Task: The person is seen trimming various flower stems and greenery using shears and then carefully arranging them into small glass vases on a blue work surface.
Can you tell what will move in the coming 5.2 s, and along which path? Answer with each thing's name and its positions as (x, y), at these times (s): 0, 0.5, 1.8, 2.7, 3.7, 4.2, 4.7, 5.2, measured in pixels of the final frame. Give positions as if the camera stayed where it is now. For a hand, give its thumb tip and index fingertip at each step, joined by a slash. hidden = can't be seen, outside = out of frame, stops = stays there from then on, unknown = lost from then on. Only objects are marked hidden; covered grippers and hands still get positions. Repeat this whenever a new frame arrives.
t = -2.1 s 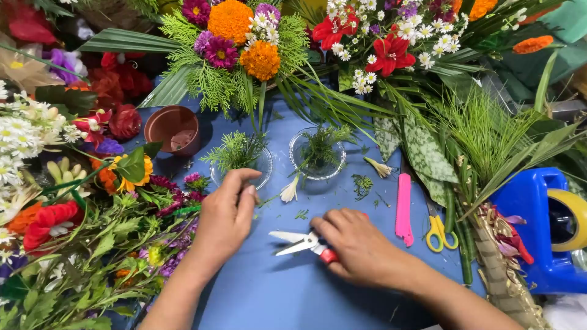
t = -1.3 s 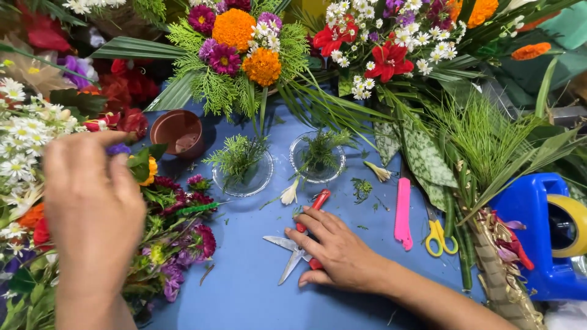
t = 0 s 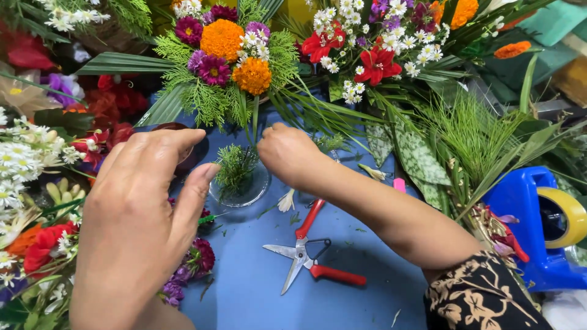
white tuberose blossom: (286, 201) (286, 201) (286, 201) (282, 206) (256, 195) (254, 181) (255, 181) (270, 184)
short thin green stem piece: hidden hidden hidden hidden hidden hidden (288, 194) (295, 207)
left hand: (211, 165)/(199, 138) (195, 169)/(180, 137) (268, 201)/(270, 202) (279, 229)/(279, 223) (265, 206)/(268, 177) (257, 186)/(261, 174) (267, 188)/(262, 176) (286, 195)/(276, 183)
right hand: (278, 156)/(275, 161) (267, 136)/(271, 146) (331, 189)/(324, 191) (317, 215)/(305, 202) (293, 215)/(279, 199) (294, 214)/(280, 199) (302, 213)/(299, 185) (300, 213)/(297, 208)

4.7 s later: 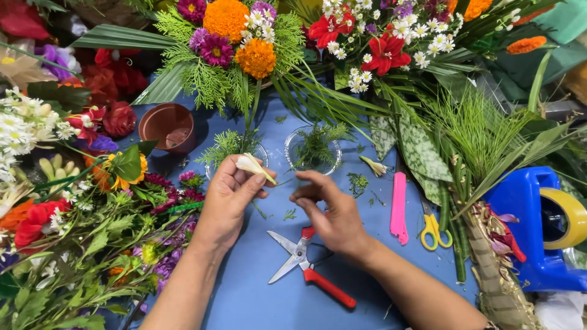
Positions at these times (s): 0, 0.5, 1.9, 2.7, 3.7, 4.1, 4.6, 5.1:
white tuberose blossom: (252, 167) (267, 171) (272, 172) (277, 174) (268, 173) stops
short thin green stem piece: (285, 182) (292, 195) (292, 193) hidden (294, 189) stops
left hand: (264, 175)/(259, 162) (282, 182)/(274, 170) (289, 183)/(280, 178) (293, 186)/(286, 177) (287, 181)/(286, 180) stops
right hand: (298, 202)/(296, 173) (296, 202)/(294, 197) (296, 198)/(295, 196) (299, 195)/(298, 198) (302, 192)/(297, 188) stops

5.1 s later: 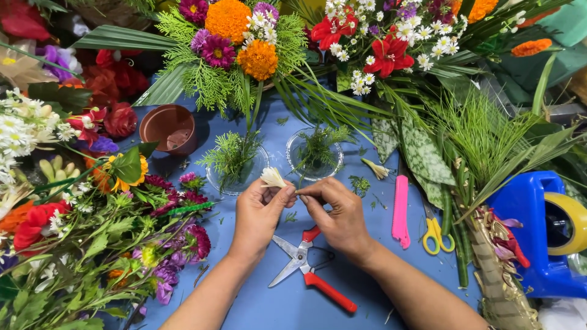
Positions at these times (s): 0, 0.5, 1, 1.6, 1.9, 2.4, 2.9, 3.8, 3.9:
red-handled pruning shears: (302, 258) (302, 258) (302, 258) (302, 258) (301, 257) (299, 246) (317, 219) stops
white tuberose blossom: (273, 178) (275, 177) (260, 174) (243, 172) (242, 174) (220, 169) (273, 194) (279, 199) (279, 199)
left hand: (292, 186)/(290, 185) (293, 188)/(290, 185) (279, 179)/(278, 174) (264, 171)/(259, 165) (264, 174)/(261, 169) (243, 169)/(235, 162) (293, 194)/(286, 186) (299, 196)/(293, 190) (299, 196)/(293, 190)
right hand: (303, 195)/(298, 191) (303, 196)/(299, 193) (305, 194)/(299, 190) (301, 240)/(308, 218) (313, 306)/(299, 231) (311, 264)/(299, 231) (312, 237)/(305, 225) (312, 230)/(306, 224) (311, 229)/(307, 225)

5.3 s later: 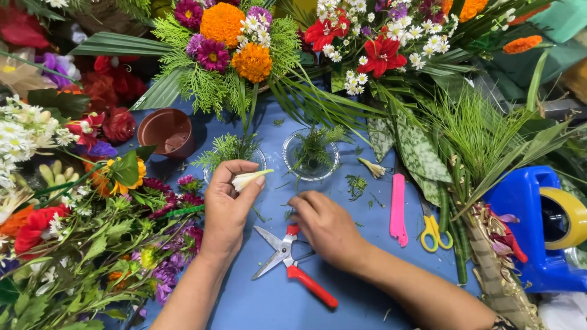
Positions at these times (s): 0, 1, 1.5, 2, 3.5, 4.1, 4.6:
short thin green stem piece: (285, 204) (282, 186) (277, 178) (278, 181) stops
left hand: (262, 178)/(253, 164) (258, 176)/(261, 165) (265, 181)/(266, 172) (268, 183)/(267, 173) (272, 182)/(272, 174) (271, 184)/(264, 166) (270, 184)/(263, 170)
right hand: (292, 216)/(290, 202) (297, 190)/(287, 185) (289, 175)/(280, 177) (287, 176)/(279, 179) (286, 179)/(281, 180) (290, 173)/(283, 174) (286, 175)/(282, 175)

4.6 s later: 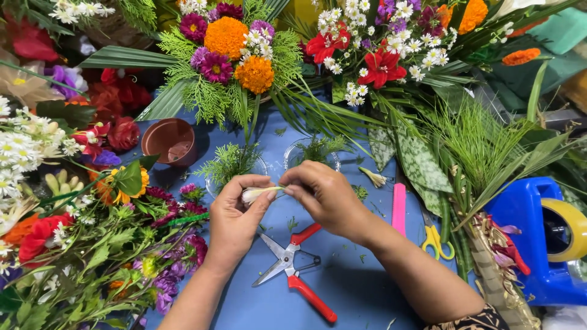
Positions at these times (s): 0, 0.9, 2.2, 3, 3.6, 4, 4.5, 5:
white tuberose blossom: (256, 193) (245, 181) stops
left hand: (272, 193)/(265, 179) (265, 188)/(261, 178) stops

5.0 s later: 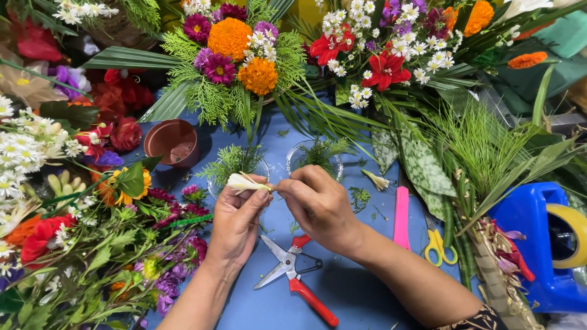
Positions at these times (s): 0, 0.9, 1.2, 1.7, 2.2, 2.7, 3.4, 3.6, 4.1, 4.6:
white tuberose blossom: (244, 183) (258, 146) (259, 148) stops
left hand: (266, 190)/(262, 179) (280, 156)/(286, 153) (282, 159)/(286, 156) (282, 164)/(281, 159) (282, 165)/(279, 160) (285, 167)/(281, 160) (284, 168)/(283, 160) (281, 166)/(283, 158) stops
right hand: (284, 185)/(277, 191) (305, 156)/(295, 159) (304, 158)/(296, 163) (295, 163)/(289, 166) (292, 163)/(286, 165) (293, 164)/(287, 165) (295, 162)/(289, 168) (296, 161)/(288, 167) (296, 163)/(291, 162) (298, 163)/(293, 163)

